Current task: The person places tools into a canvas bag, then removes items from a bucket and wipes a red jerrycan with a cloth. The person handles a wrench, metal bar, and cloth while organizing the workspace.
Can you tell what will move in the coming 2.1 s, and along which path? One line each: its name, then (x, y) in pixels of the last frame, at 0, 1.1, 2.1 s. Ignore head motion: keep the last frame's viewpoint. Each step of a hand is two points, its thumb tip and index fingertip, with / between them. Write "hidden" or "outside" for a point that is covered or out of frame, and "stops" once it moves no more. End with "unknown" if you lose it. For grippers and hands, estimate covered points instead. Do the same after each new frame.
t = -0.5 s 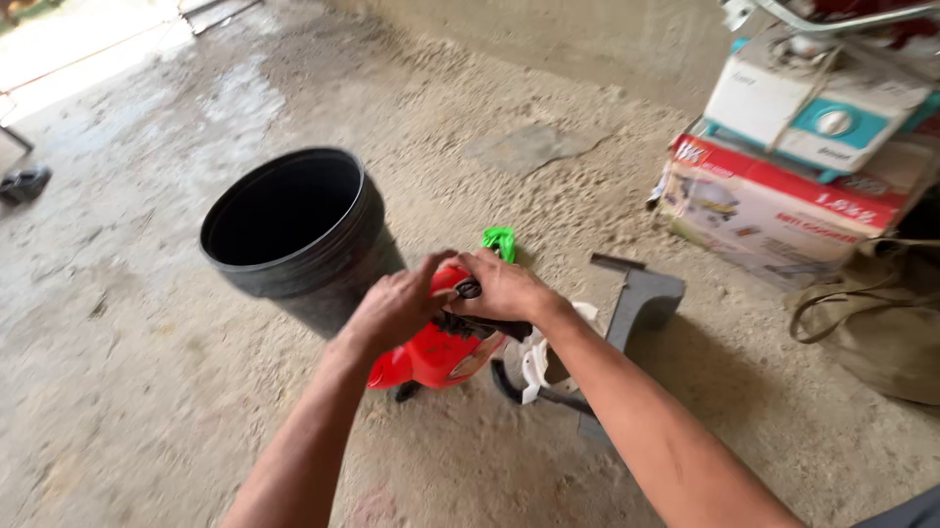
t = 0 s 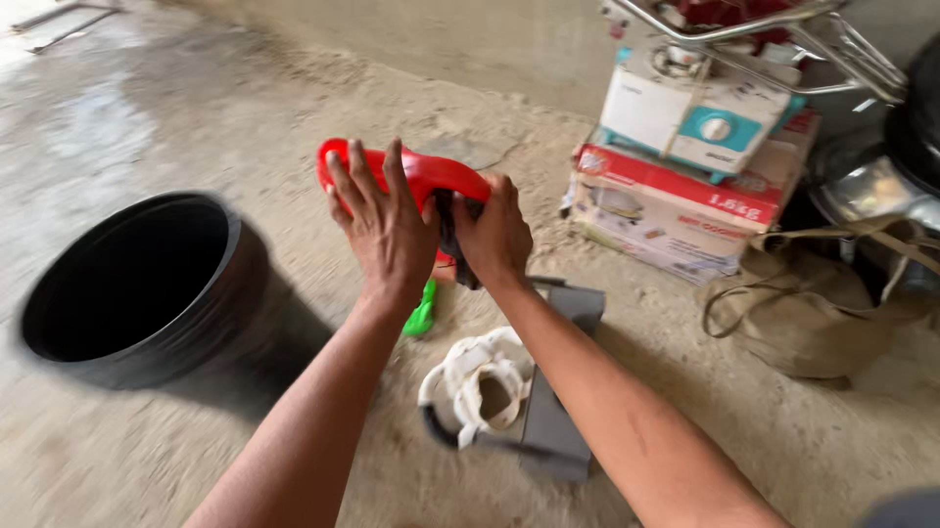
red plastic jerrycan: (419, 198) (570, 234) (570, 234)
dark cloth: (455, 239) (593, 365) (194, 230)
grey plastic stool-like piece: (561, 381) (565, 451) outside
left hand: (432, 207)/(395, 150) (574, 391)/(535, 373) (60, 143)/outside
right hand: (454, 206)/(484, 191) (599, 315)/(592, 326) (158, 186)/(192, 142)

